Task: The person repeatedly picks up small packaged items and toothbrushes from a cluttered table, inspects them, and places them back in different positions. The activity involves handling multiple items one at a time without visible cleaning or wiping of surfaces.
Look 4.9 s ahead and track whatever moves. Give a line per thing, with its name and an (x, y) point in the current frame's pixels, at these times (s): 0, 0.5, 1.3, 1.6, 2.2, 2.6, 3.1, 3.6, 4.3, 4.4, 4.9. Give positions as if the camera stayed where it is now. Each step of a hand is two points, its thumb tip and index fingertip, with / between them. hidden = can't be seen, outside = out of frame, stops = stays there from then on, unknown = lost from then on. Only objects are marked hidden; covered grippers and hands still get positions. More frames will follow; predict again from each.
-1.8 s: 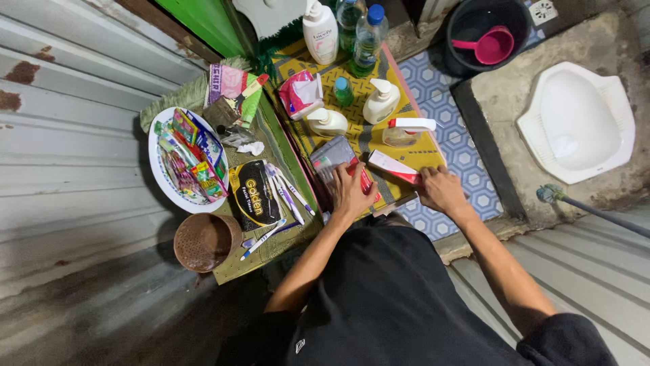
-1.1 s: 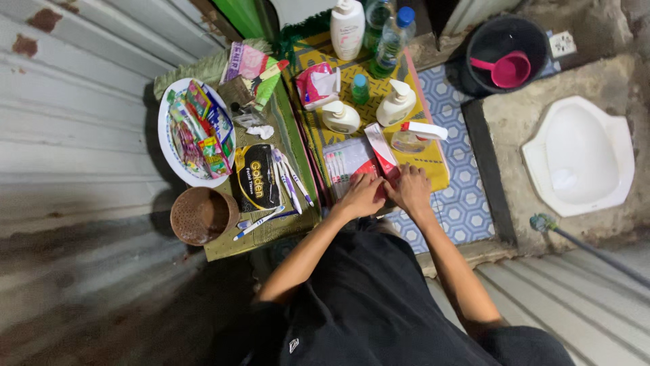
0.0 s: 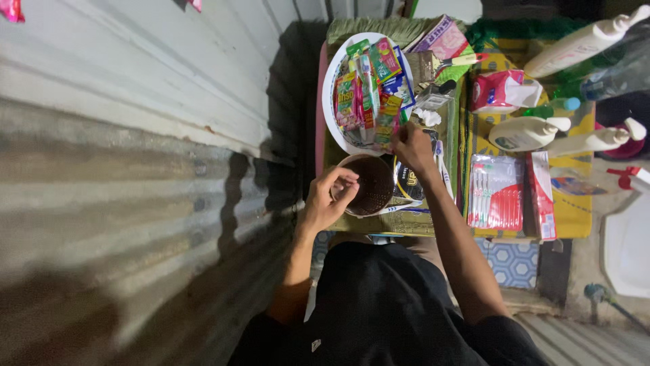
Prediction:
thick bunch of pink detergent sachets: (387, 129) (353, 127) (340, 121) (344, 113) (340, 120) (331, 126) (348, 112) (315, 130) (307, 137) stops
left hand: (356, 186)/(354, 176) (341, 131)/(349, 125) (332, 126)/(335, 123) (332, 120)/(339, 114) (335, 121)/(334, 114) (323, 122)/(317, 108) (337, 110)/(335, 95) (311, 128)/(302, 113) (303, 134)/(295, 122) (304, 134)/(295, 122) (303, 131)/(295, 117)
right hand: (393, 136)/(400, 134) (376, 140)/(379, 141) (406, 106)/(410, 108) (412, 88)/(405, 89) (398, 105)/(408, 112) (402, 93)/(407, 97) (360, 92)/(369, 83) (390, 89)/(394, 86) (354, 91)/(366, 89) (357, 89)/(367, 91) (365, 86)/(370, 91)

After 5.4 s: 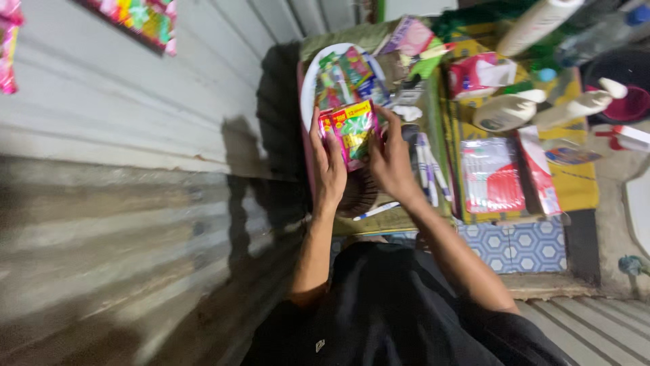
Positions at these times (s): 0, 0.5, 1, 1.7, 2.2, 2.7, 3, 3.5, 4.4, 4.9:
red and white toothpaste box: (538, 171) (538, 171) (538, 171) (551, 172) (556, 159) stops
thick bunch of pink detergent sachets: (351, 133) (512, 165) (581, 207) (572, 190) (594, 184) (609, 182) (599, 179) stops
pink and green detergent sachets: hidden hidden hidden hidden hidden hidden hidden hidden (336, 96) (307, 130)
left hand: (333, 132)/(315, 106) (553, 184)/(533, 154) (593, 219)/(597, 204) (593, 221)/(584, 208) (646, 193)/(636, 190) outside/(649, 187) outside (437, 196)/(434, 188) (315, 122)/(318, 121) (309, 134)/(306, 128)
right hand: (371, 134)/(378, 103) (572, 176)/(563, 167) (633, 209)/(624, 201) (619, 184)/(617, 186) (639, 186)/(636, 187) outside outside (471, 160)/(469, 167) (340, 92)/(347, 96) (339, 97)/(359, 90)

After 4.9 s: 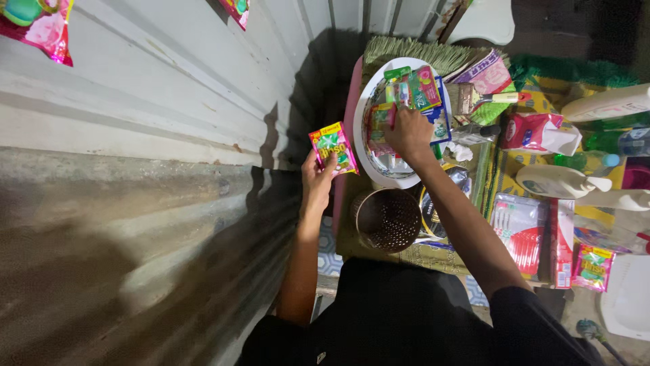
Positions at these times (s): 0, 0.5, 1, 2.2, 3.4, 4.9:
pink and green detergent sachets: (333, 148) (338, 133) (418, 158) (547, 242) (552, 262) (545, 245)
left hand: (335, 154)/(333, 145) (335, 147)/(328, 129) (440, 191)/(435, 174) (594, 288)/(587, 280) (627, 283)/(612, 283) (445, 284)/(450, 278)
right hand: (379, 124)/(402, 122) (412, 124)/(412, 122) (467, 192)/(472, 181) (589, 282)/(597, 281) (613, 289)/(606, 285) (503, 295)/(499, 293)

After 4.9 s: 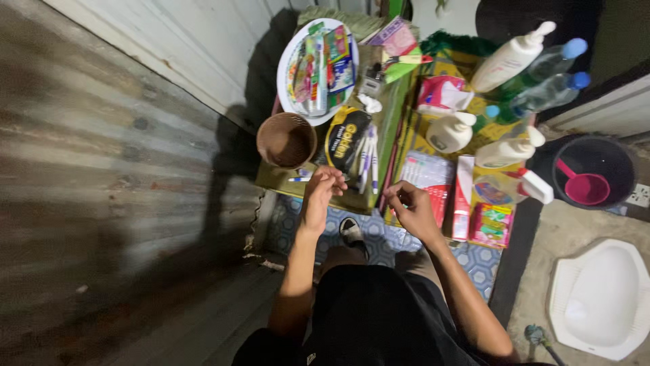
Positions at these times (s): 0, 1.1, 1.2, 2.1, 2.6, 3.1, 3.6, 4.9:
pink and green detergent sachets: hidden hidden hidden (304, 90) (260, 94) (253, 91) (294, 91) (448, 194)
left hand: (330, 177)/(337, 175) (249, 85)/(251, 79) (244, 75)/(248, 73) (230, 57)/(235, 58) (208, 50)/(221, 55) (201, 48)/(212, 49) (237, 55)/(246, 55) (473, 186)/(470, 188)
right hand: (388, 194)/(387, 195) (279, 53)/(284, 48) (275, 57)/(289, 51) (273, 42)/(280, 44) (252, 47)/(272, 43) (272, 31)/(279, 30) (252, 36)/(263, 32) (479, 196)/(484, 192)

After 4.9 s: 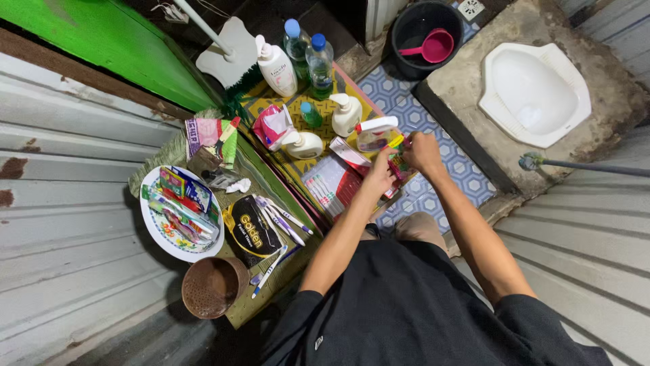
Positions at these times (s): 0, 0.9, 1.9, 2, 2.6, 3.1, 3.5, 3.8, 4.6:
pink and green detergent sachets: (398, 155) (414, 158) (365, 159) stops
pink and green detergent sachets: hidden hidden (200, 211) (200, 211) (200, 211) (200, 211) (207, 210) (202, 215) (266, 200)
left hand: (395, 148)/(397, 149) (408, 154)/(412, 150) (267, 308)/(254, 305) (254, 309)/(246, 308) (187, 298)/(178, 297) (122, 336)/(117, 334) (132, 326)/(131, 322) (131, 317)/(130, 312) (202, 250)/(211, 244)
right hand: (407, 149)/(408, 142) (428, 154)/(439, 144) (291, 284)/(293, 277) (284, 284)/(286, 277) (205, 233)/(208, 229) (149, 250)/(150, 233) (156, 239)/(151, 229) (143, 242)/(141, 235) (209, 245)/(214, 218)

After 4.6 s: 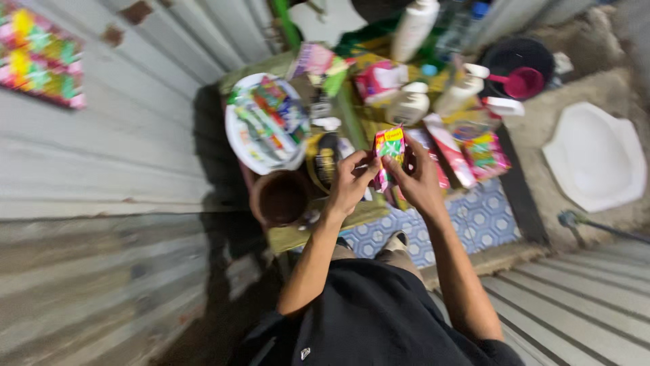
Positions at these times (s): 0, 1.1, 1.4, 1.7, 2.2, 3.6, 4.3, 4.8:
pink and green detergent sachets: (389, 153) (463, 179) (484, 181) (514, 196) (499, 160) (507, 174) (504, 170) (501, 169)
left hand: (379, 161)/(382, 161) (478, 168)/(479, 172) (512, 177)/(510, 184) (551, 191)/(553, 194) (548, 168)/(535, 161) (546, 181)/(533, 166) (558, 167)/(530, 160) (562, 173)/(524, 160)
right hand: (386, 159)/(399, 135) (517, 167)/(537, 165) (545, 177)/(562, 174) (594, 196)/(590, 192) (565, 156)/(574, 151) (583, 169)/(589, 166) (573, 171)/(574, 172) (567, 172)/(566, 171)

